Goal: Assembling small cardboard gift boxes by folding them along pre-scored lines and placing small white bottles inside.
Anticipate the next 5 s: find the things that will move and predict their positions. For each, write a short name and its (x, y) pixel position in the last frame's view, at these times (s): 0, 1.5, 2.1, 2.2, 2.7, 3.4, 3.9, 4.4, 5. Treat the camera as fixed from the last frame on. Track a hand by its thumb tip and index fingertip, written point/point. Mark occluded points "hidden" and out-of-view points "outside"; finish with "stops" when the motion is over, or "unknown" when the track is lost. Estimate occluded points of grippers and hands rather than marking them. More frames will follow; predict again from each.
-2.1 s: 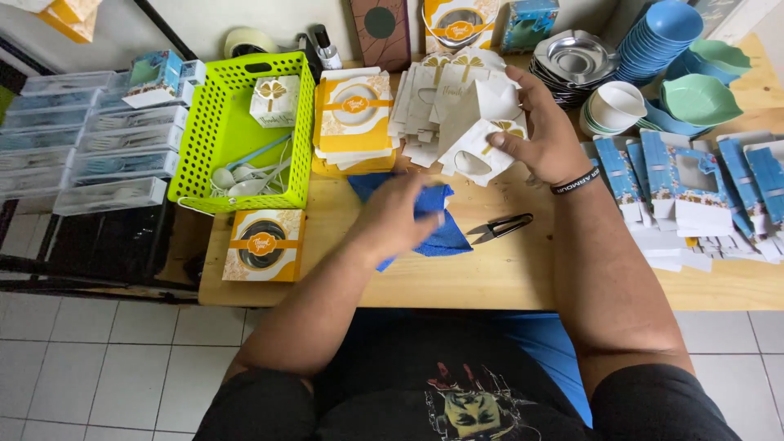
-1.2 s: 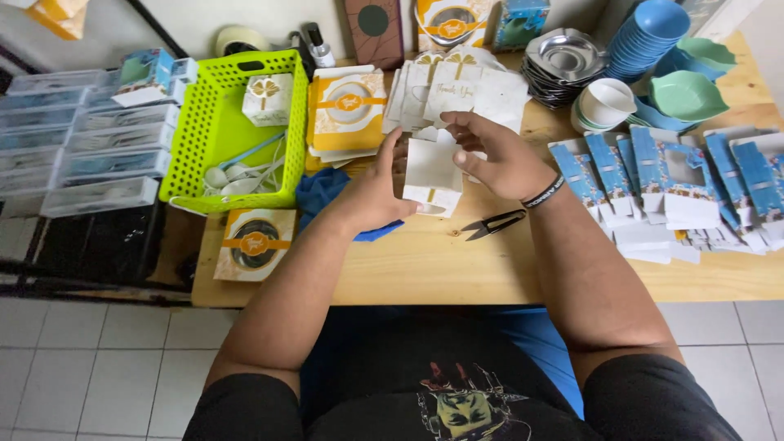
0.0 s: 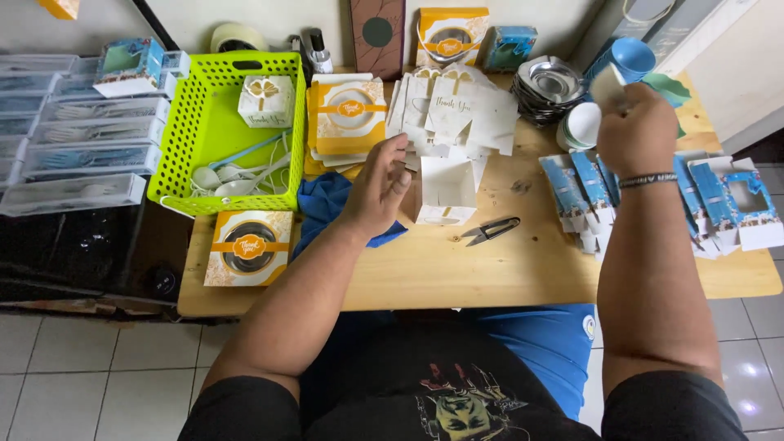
black thread snips: (491, 230) (447, 267) (443, 247) (447, 250) (470, 233) (456, 262) stops
small white bowl: (608, 86) (378, 155) (385, 206) (395, 218) (424, 267) stops
left hand: (407, 174)/(403, 137) (410, 173)/(382, 130) (407, 217)/(386, 177) (419, 227)/(399, 187) (443, 275)/(424, 224) (442, 282)/(430, 226) (439, 279)/(428, 227) (439, 283)/(430, 230) (436, 283)/(431, 233)
right hand: (626, 123)/(619, 117) (452, 271)/(452, 272) (434, 263)/(449, 263) (436, 267)/(450, 264) (473, 236)/(456, 229) (442, 264)/(443, 259) (441, 261)/(440, 246) stops

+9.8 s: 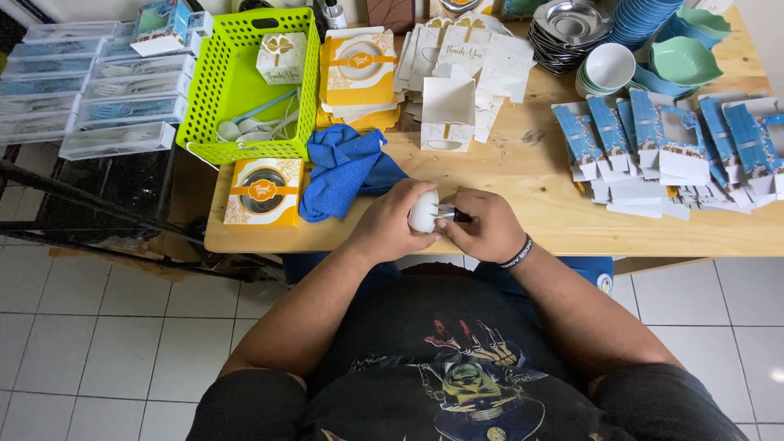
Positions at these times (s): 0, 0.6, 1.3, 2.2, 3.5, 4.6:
black thread snips: (452, 214) (459, 200) (454, 212) (455, 205) (454, 208) (452, 213)
right hand: (440, 221)/(440, 207) (448, 205)/(452, 192) (439, 219)/(441, 203) (446, 212)/(448, 200) (445, 215)/(445, 201) (440, 219)/(440, 207)

